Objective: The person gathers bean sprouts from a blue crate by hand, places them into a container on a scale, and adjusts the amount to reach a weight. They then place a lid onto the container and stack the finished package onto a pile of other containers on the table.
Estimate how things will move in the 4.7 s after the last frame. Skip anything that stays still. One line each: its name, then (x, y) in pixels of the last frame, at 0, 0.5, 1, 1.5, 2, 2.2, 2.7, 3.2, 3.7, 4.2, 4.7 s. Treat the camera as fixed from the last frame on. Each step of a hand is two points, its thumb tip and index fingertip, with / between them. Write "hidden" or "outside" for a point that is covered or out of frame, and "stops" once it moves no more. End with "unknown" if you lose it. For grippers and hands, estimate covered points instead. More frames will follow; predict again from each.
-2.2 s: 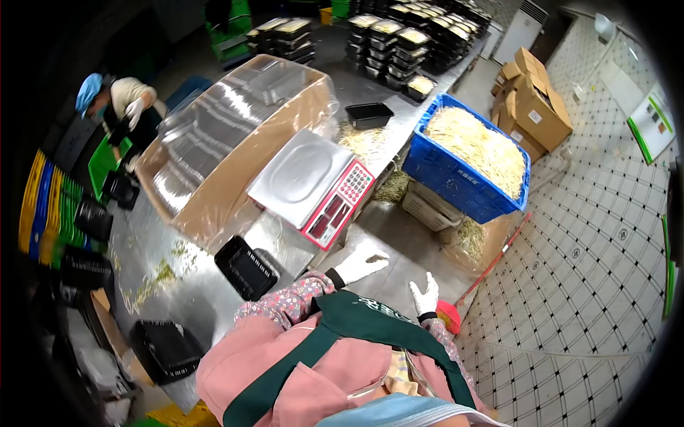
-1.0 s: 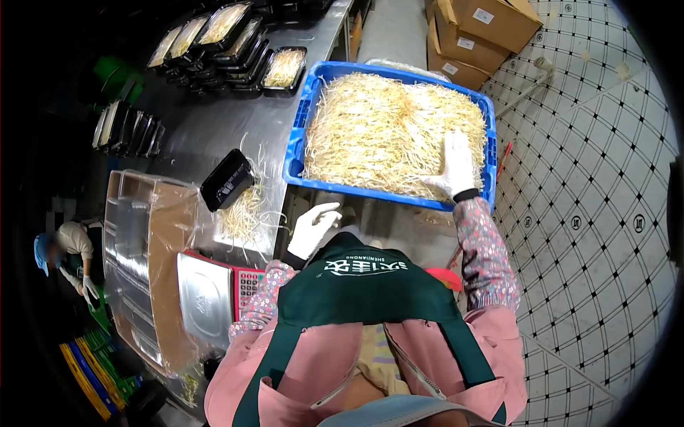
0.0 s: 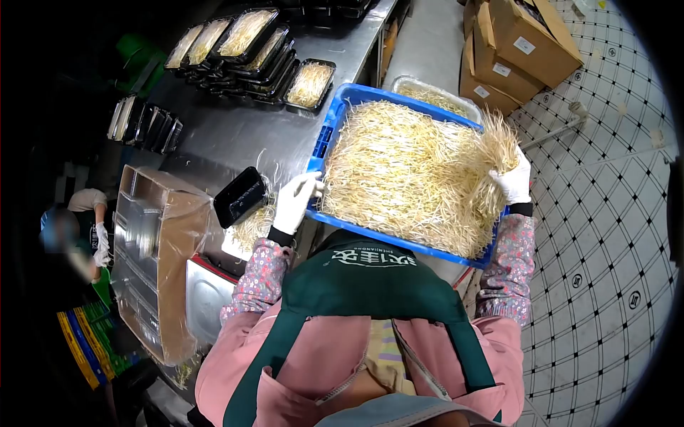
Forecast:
bunch of bean sprouts: hidden hidden hidden hidden hidden hidden hidden hidden (419, 193) (411, 189) (409, 151)
left hand: (313, 182)/(319, 174) (373, 168)/(371, 145) (385, 237)/(392, 225) (383, 241)/(390, 226) (417, 185)/(418, 165) (410, 206)/(422, 185) (417, 194)/(419, 177) (423, 136)/(414, 111) (398, 214)/(413, 165) (391, 199)/(397, 163) (382, 216)/(403, 181)
right hand: (486, 166)/(496, 144) (463, 172)/(476, 141) (421, 240)/(425, 214) (434, 181)/(425, 166) (458, 160)/(461, 141) (433, 208)/(435, 184) (435, 196)/(440, 176) (440, 133)/(448, 118) (430, 215)/(442, 167) (428, 201)/(432, 171) (416, 170)/(422, 132)

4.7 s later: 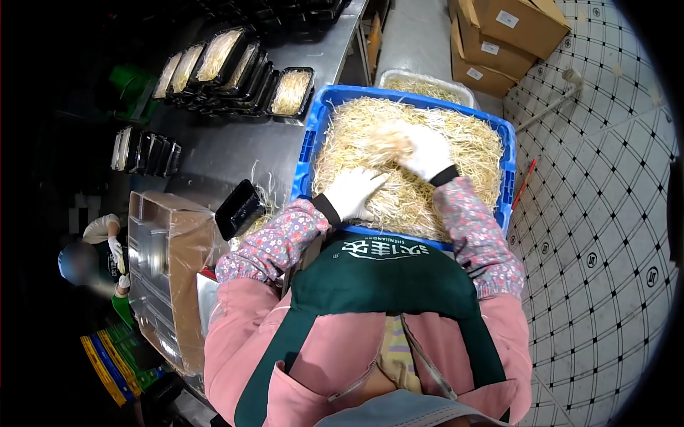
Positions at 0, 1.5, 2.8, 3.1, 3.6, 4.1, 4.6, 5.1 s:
black plastic tray: (238, 209) (238, 209) (228, 206) (241, 220) (262, 234) (217, 259) (191, 314) (204, 321)
bunch of bean sprouts: (389, 144) (377, 151) (386, 141) (377, 176) (381, 157) (291, 189) (193, 324) (203, 324)
left hand: (369, 213)/(385, 176) (365, 164)/(364, 148) (214, 233)/(214, 234) (223, 247)/(222, 243) (236, 262)/(234, 255) (199, 275)/(186, 271) (198, 316)/(191, 310) (209, 324)/(195, 322)
right hand: (399, 162)/(400, 123) (373, 172)/(391, 123) (392, 167)/(400, 110) (385, 200)/(388, 144) (396, 178)/(395, 139) (312, 197)/(297, 161) (195, 312)/(182, 312) (212, 329)/(196, 325)

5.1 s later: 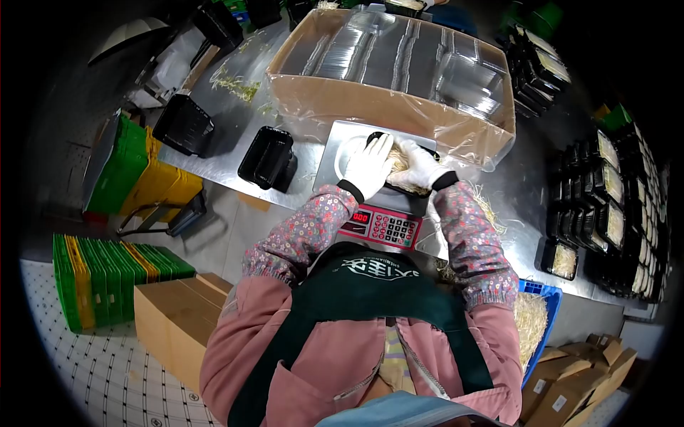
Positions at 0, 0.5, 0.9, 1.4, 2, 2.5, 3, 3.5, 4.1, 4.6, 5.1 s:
black plastic tray: (402, 164) (402, 166) (402, 164) (409, 165) (402, 156) (404, 162) (403, 165) (403, 165) (390, 166) (393, 165) (456, 201)
clear plastic lid: hidden hidden hidden hidden hidden (471, 81) (466, 85) (421, 164) (389, 164) (392, 164) (452, 199)
bunch of bean sprouts: (399, 162) (402, 165) (413, 168) (410, 166) (412, 165) (414, 164) (407, 168) (407, 168) (390, 167) (394, 166) (459, 203)
left hand: (390, 163)/(388, 139) (343, 138)/(332, 108) (407, 174)/(406, 154) (399, 183)/(395, 137) (405, 170)/(403, 151) (411, 179)/(405, 144) (339, 110)/(351, 101) (399, 159)/(394, 146) (366, 143)/(367, 137) (359, 176)/(359, 170) (417, 186)/(420, 175)
right hand: (390, 174)/(388, 141) (487, 169)/(495, 141) (429, 178)/(432, 164) (488, 177)/(489, 171) (386, 160)/(410, 144) (470, 94)/(478, 74) (470, 76)/(468, 67) (448, 159)/(446, 151) (424, 149)/(424, 153) (426, 186)/(430, 191) (484, 218)/(483, 214)

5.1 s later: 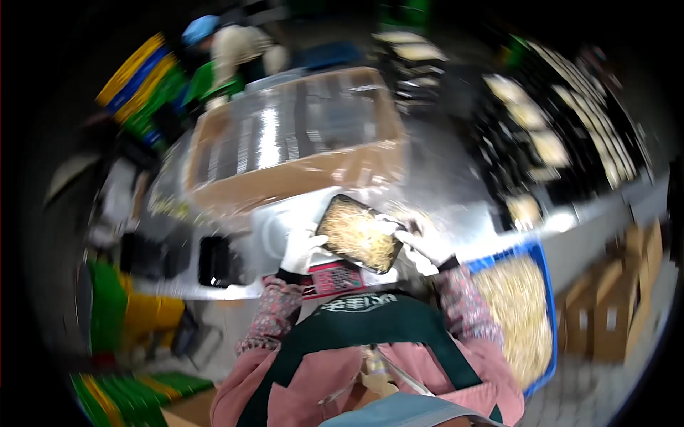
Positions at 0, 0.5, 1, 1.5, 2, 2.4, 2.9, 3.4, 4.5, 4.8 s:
black plastic tray: (359, 234) (534, 213) (532, 203) stops
black plastic tray: (216, 260) (216, 260) (216, 260) (209, 260) (207, 196) (434, 211) stops
clear plastic lid: (359, 233) (535, 213) (533, 203) stops
bunch of bean sprouts: (359, 235) (535, 213) (533, 204) stops
left hand: (323, 237)/(323, 227) (383, 215)/(387, 207) (267, 241)/(245, 237) (225, 271)/(219, 272) (210, 213)/(206, 213) (419, 225)/(426, 224) (487, 352)/(516, 338) (480, 374)/(512, 375) (523, 302)/(543, 291) (499, 332)/(511, 329)
right hand: (397, 232)/(399, 229) (538, 225)/(535, 226) (523, 226)/(522, 227) (431, 219)/(429, 212) (409, 259)/(408, 254) (432, 330)/(435, 322) (483, 402)/(526, 393) (483, 399)/(523, 381) (534, 351)/(553, 342) (503, 350)/(520, 340)

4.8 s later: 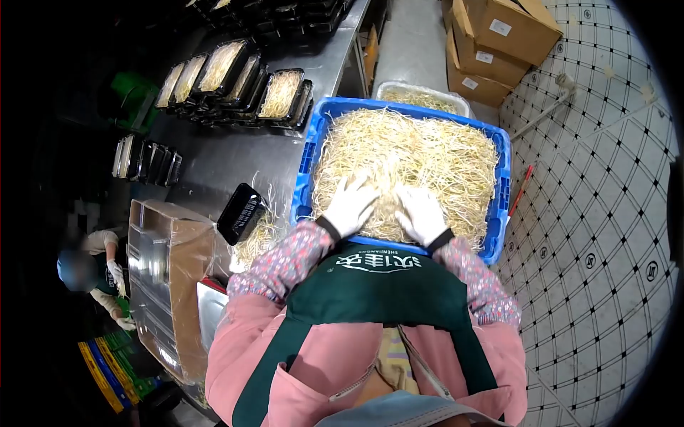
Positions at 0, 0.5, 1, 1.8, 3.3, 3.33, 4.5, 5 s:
bunch of bean sprouts: hidden hidden hidden hidden (392, 191) (394, 189) (429, 142) (389, 136)
left hand: (372, 208)/(380, 191) (371, 208)/(378, 186) (358, 239)/(366, 223) (377, 202)/(383, 186) (360, 202)/(362, 185) (359, 202)/(363, 185) (364, 174)/(367, 160) (339, 169)/(331, 155)
right hand: (399, 212)/(400, 186) (411, 185)/(408, 165) (429, 172)/(435, 155) (400, 212)/(400, 188) (418, 189)/(413, 174) (423, 185)/(420, 171) (437, 142)/(441, 134) (392, 143)/(399, 107)

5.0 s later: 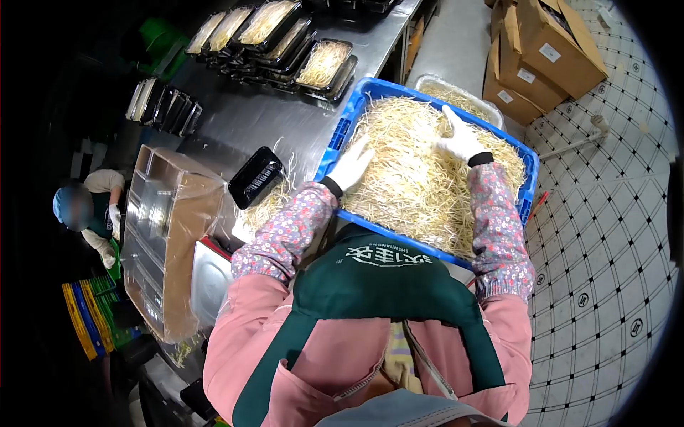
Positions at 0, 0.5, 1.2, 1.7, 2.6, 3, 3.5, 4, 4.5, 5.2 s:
black plastic tray: (255, 177) (255, 177) (255, 177) (256, 180) (200, 230) (198, 284) (197, 290) (198, 291) (201, 280) (191, 292)
bunch of bean sprouts: (430, 132) (378, 181) (408, 164) (410, 149) (230, 229) (195, 271) (197, 290) (200, 284) (201, 274) (190, 296)
left hand: (373, 154)/(367, 137) (360, 166)/(364, 152) (231, 203)/(221, 209) (240, 196)/(240, 199) (208, 244)/(183, 234) (199, 297)/(179, 293) (194, 300)/(177, 295) (209, 289)/(191, 279) (205, 277)/(193, 271) (208, 313)/(178, 309)
right hand: (432, 140)/(445, 106) (389, 206)/(401, 142) (410, 187)/(421, 135) (419, 170)/(424, 120) (230, 228)/(219, 214) (207, 289)/(197, 283) (188, 277)/(174, 264) (217, 285)/(181, 270) (202, 259)/(201, 255) (189, 277)/(180, 276)

